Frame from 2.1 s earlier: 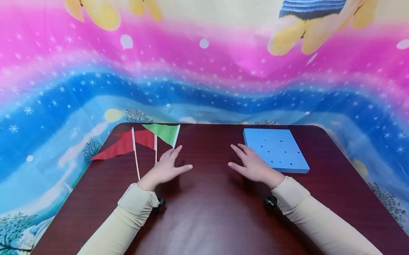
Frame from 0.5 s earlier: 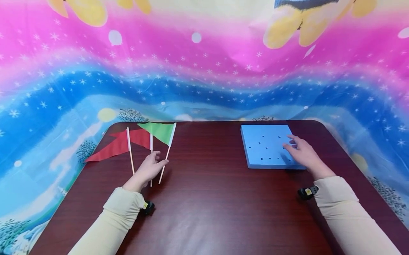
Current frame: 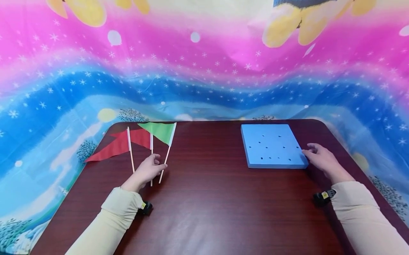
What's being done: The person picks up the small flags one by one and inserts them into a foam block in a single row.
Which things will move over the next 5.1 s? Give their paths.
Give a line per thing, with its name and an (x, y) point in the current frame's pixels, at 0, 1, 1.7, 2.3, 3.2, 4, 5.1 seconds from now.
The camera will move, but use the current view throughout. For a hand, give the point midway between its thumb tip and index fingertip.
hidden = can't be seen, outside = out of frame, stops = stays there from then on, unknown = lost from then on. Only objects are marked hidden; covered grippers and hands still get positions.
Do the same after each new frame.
green pennant flag: (166, 133) (166, 133) (165, 132) (168, 131) (167, 130) (167, 122) (162, 119)
blue foam block with holes: (273, 145) (272, 144) (271, 144) (272, 144) (272, 144) (259, 145) (252, 145)
right hand: (310, 147) (307, 154) (306, 155) (306, 156) (305, 156) (292, 156) (281, 150)

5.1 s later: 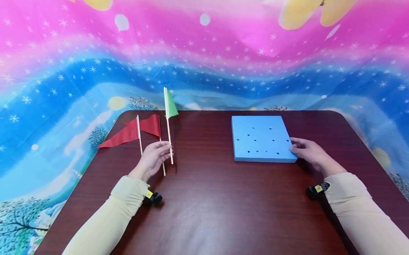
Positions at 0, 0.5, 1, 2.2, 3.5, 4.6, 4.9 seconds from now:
green pennant flag: (170, 109) (156, 104) (165, 107) (171, 87) (212, 89) (211, 91) (205, 88)
blue foam block with holes: (262, 138) (252, 139) (245, 140) (236, 141) stops
left hand: (171, 145) (171, 138) (177, 135) (193, 126) (213, 130) (212, 133) (198, 127)
right hand: (294, 144) (283, 144) (275, 145) (265, 146) stops

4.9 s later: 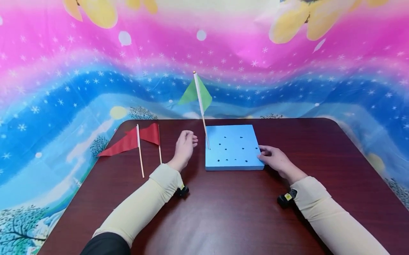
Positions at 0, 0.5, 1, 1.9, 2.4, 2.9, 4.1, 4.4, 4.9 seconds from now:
red pennant flag: (153, 135) (153, 135) (153, 135) (153, 135) (153, 135) (154, 133) (160, 134) stops
left hand: (196, 133) (177, 136) (168, 142) (157, 150) (157, 154) (160, 159) (162, 165) (162, 165) (164, 162)

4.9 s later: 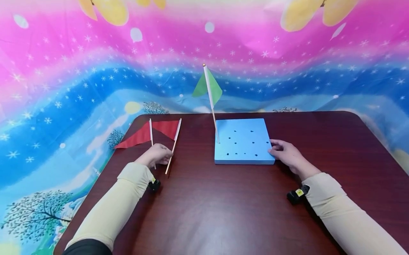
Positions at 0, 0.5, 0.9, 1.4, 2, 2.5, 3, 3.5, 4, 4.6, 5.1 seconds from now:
red pennant flag: (171, 130) (164, 113) (156, 99) (168, 79) (192, 82) (206, 85) (222, 88) (221, 89) (225, 90) (227, 95) (224, 97)
left hand: (174, 155) (178, 143) (180, 132) (196, 120) (216, 122) (228, 126) (237, 127) (237, 128) (238, 128) (239, 132) (238, 133)

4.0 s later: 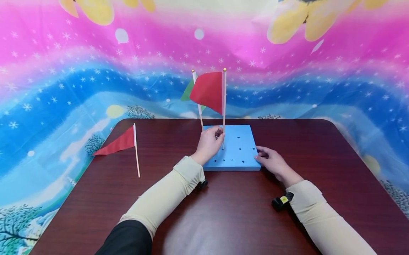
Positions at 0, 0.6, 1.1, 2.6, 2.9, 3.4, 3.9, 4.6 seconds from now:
red pennant flag: (213, 96) (216, 101) (212, 102) (203, 107) stops
left hand: (226, 133) (227, 137) (226, 138) (189, 141) (179, 140) (166, 141) (150, 144) (132, 153)

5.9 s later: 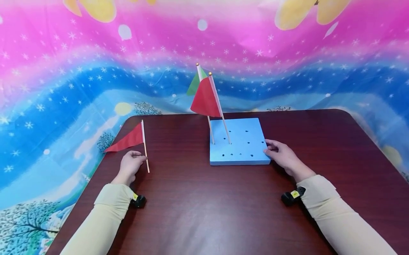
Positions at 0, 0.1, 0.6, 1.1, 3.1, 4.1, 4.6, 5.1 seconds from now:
red pennant flag: (135, 137) (135, 137) (135, 137) (135, 137) (136, 135) (154, 112) (136, 103) (123, 106)
left hand: (145, 156) (147, 158) (149, 159) (147, 160) (133, 165) (155, 146) (160, 138) (166, 135)

